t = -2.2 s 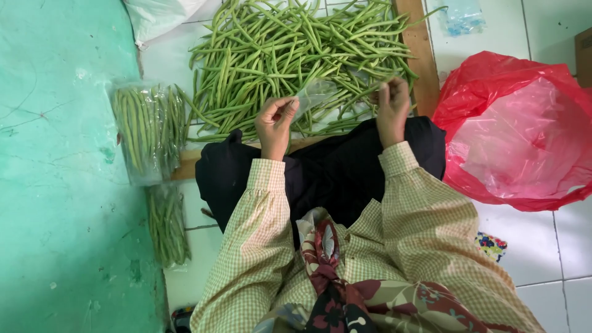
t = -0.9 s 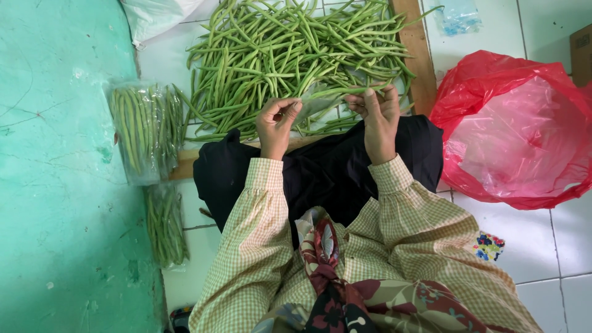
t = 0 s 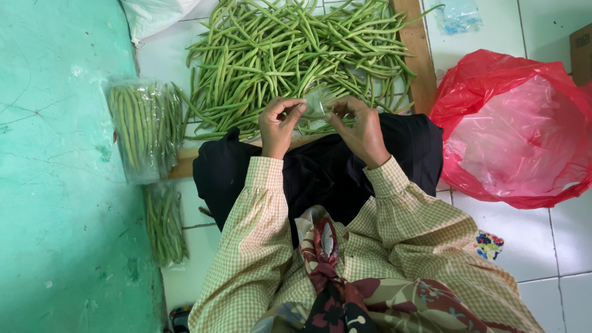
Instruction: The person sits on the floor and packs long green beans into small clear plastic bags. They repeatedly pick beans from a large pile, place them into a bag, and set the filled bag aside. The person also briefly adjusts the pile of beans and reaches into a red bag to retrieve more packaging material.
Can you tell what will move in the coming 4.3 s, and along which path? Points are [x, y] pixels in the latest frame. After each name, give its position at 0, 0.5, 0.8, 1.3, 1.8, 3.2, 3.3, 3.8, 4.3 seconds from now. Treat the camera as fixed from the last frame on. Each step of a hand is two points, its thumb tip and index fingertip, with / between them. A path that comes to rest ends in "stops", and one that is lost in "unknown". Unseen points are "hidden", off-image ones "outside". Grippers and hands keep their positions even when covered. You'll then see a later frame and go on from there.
long green bean: hidden hidden hidden hidden [343, 91] [328, 102] [333, 101] [339, 104] [327, 107]
right hand: [329, 113]/[329, 108] [323, 114]/[324, 106] [346, 102]/[346, 99] [344, 119]/[341, 121] [348, 98]/[353, 90] [340, 107]/[343, 91] [355, 102]/[355, 91] [365, 110]/[368, 100] [334, 104]/[336, 99]

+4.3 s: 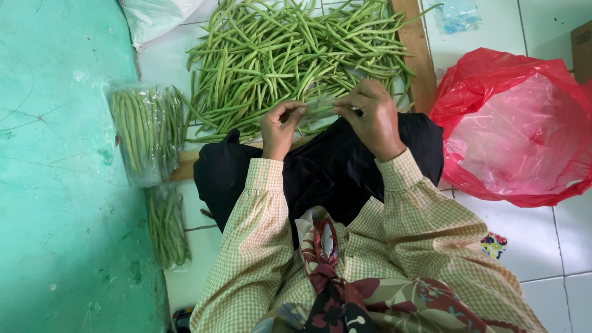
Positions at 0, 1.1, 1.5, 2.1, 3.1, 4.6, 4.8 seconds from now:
small clear plastic bag: [317, 109] [302, 95] [302, 94] [303, 94] [306, 97] [313, 109] [309, 112]
long green bean: hidden hidden hidden [353, 73] [343, 88] [317, 108] hidden
left hand: [305, 106]/[305, 104] [286, 99]/[285, 96] [287, 99]/[284, 96] [286, 97]/[285, 95] [291, 99]/[288, 96] [303, 105]/[302, 103] [304, 105]/[302, 103]
right hand: [332, 107]/[335, 102] [314, 130]/[312, 123] [309, 137]/[311, 131] [377, 92]/[377, 88] [379, 100]/[378, 92] [327, 104]/[324, 105] [315, 110]/[314, 109]

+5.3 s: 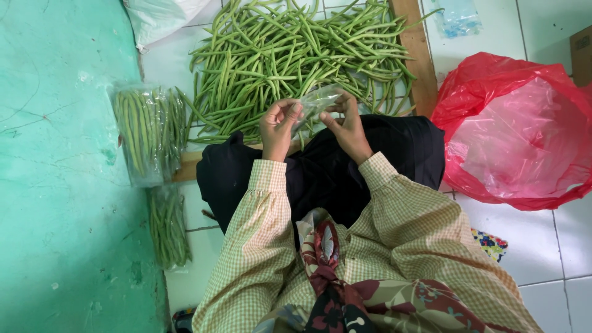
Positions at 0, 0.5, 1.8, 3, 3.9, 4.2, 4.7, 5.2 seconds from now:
small clear plastic bag: [316, 102] [316, 112] [319, 92] [253, 81] [260, 85] [258, 84] [287, 85] [307, 91]
long green bean: hidden hidden hidden hidden [314, 133] [340, 118] [391, 95] [415, 93]
left hand: [299, 105]/[299, 102] [308, 109]/[308, 107] [319, 115]/[315, 105] [278, 101]/[257, 88] [282, 103]/[266, 88] [280, 103]/[263, 90] [305, 109]/[294, 91] [323, 120]/[314, 103]
right hand: [322, 112]/[337, 94] [279, 148]/[302, 110] [334, 102]/[327, 97] [315, 131]/[311, 131] [311, 141]/[313, 124] [329, 130]/[323, 127] [376, 113]/[384, 99] [410, 99]/[417, 82]

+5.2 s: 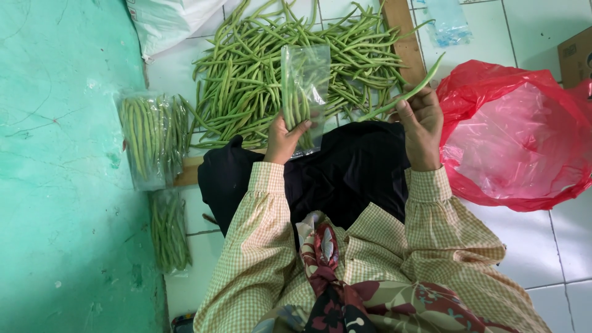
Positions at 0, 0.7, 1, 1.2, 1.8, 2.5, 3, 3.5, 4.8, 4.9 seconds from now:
small clear plastic bag: [304, 95] [328, 101] [333, 105] [332, 105] [331, 102] [326, 105] [317, 108] [315, 108] [273, 95] [274, 95]
long green bean: [407, 95] [409, 48] [381, 74] [371, 85] [349, 98] hidden hidden hidden hidden hidden
left hand: [320, 122]/[311, 107] [323, 131]/[326, 123] [324, 132]/[327, 122] [324, 132]/[328, 122] [322, 131]/[325, 121] [322, 133]/[322, 121] [320, 132]/[318, 113] [327, 139]/[327, 124] [292, 109]/[282, 101] [293, 110]/[283, 101]
right hand: [403, 100]/[408, 85] [401, 50]/[402, 46] [374, 83]/[373, 76] [366, 90]/[365, 87] [362, 93]/[362, 83] [343, 101]/[345, 100] [332, 95]/[332, 90] [319, 87]/[319, 85] [339, 119]/[339, 109] [340, 117]/[340, 108]

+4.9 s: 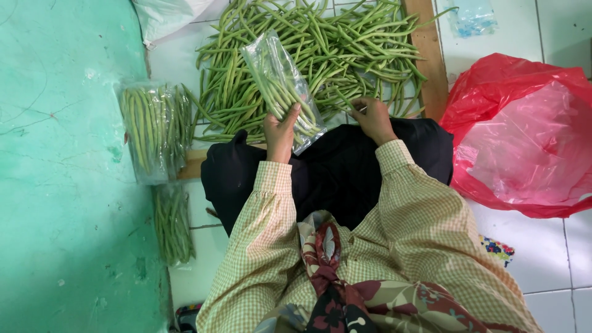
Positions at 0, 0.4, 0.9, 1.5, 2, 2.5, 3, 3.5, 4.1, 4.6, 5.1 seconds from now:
small clear plastic bag: [282, 89] [283, 90] [297, 91] [326, 92] [335, 95] [336, 94] [333, 96] [331, 99] [296, 79] [284, 83] [288, 83]
long green bean: [345, 98] [367, 89] [373, 77] [380, 64] [368, 86] [348, 96] [342, 99] hidden hidden hidden hidden
left hand: [302, 105]/[291, 95] [306, 105]/[298, 96] [313, 111]/[307, 105] [318, 120]/[317, 114] [321, 122]/[320, 115] [321, 121]/[321, 115] [321, 121]/[321, 118] [322, 121]/[323, 116] [301, 110]/[299, 109] [295, 104]/[290, 100] [299, 104]/[293, 98]
right hand: [351, 111]/[352, 102] [367, 113]/[369, 107] [376, 109]/[378, 100] [419, 62]/[419, 57] [397, 71]/[394, 69] [368, 81]/[374, 81] [356, 88]/[365, 82] [351, 103]/[355, 98] [367, 70]/[364, 62] [338, 122]/[340, 106] [358, 98]/[362, 91]

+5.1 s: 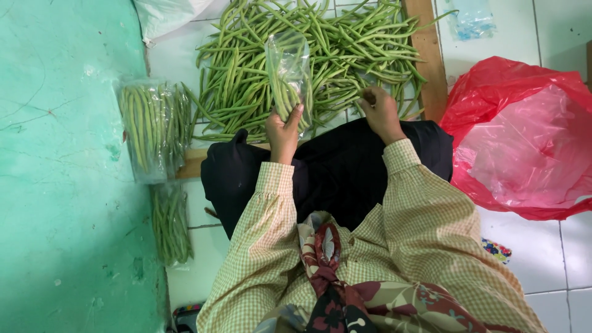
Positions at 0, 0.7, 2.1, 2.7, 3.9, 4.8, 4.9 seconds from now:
small clear plastic bag: [290, 82] [301, 85] [335, 95] [334, 98] [331, 109] [329, 217] [330, 224]
long green bean: [362, 94] [407, 85] [382, 74] [360, 89] hidden hidden hidden
left hand: [300, 103]/[294, 97] [309, 110]/[307, 106] [326, 121]/[326, 114] [327, 122]/[327, 118] [332, 131]/[332, 124] [331, 185]/[323, 161] [349, 207]/[341, 184]
right hand: [359, 98]/[363, 91] [429, 69]/[424, 61] [375, 72]/[384, 68] [357, 86]/[361, 83] [362, 91]/[365, 76] [340, 243]/[339, 237] [340, 245]/[337, 238]

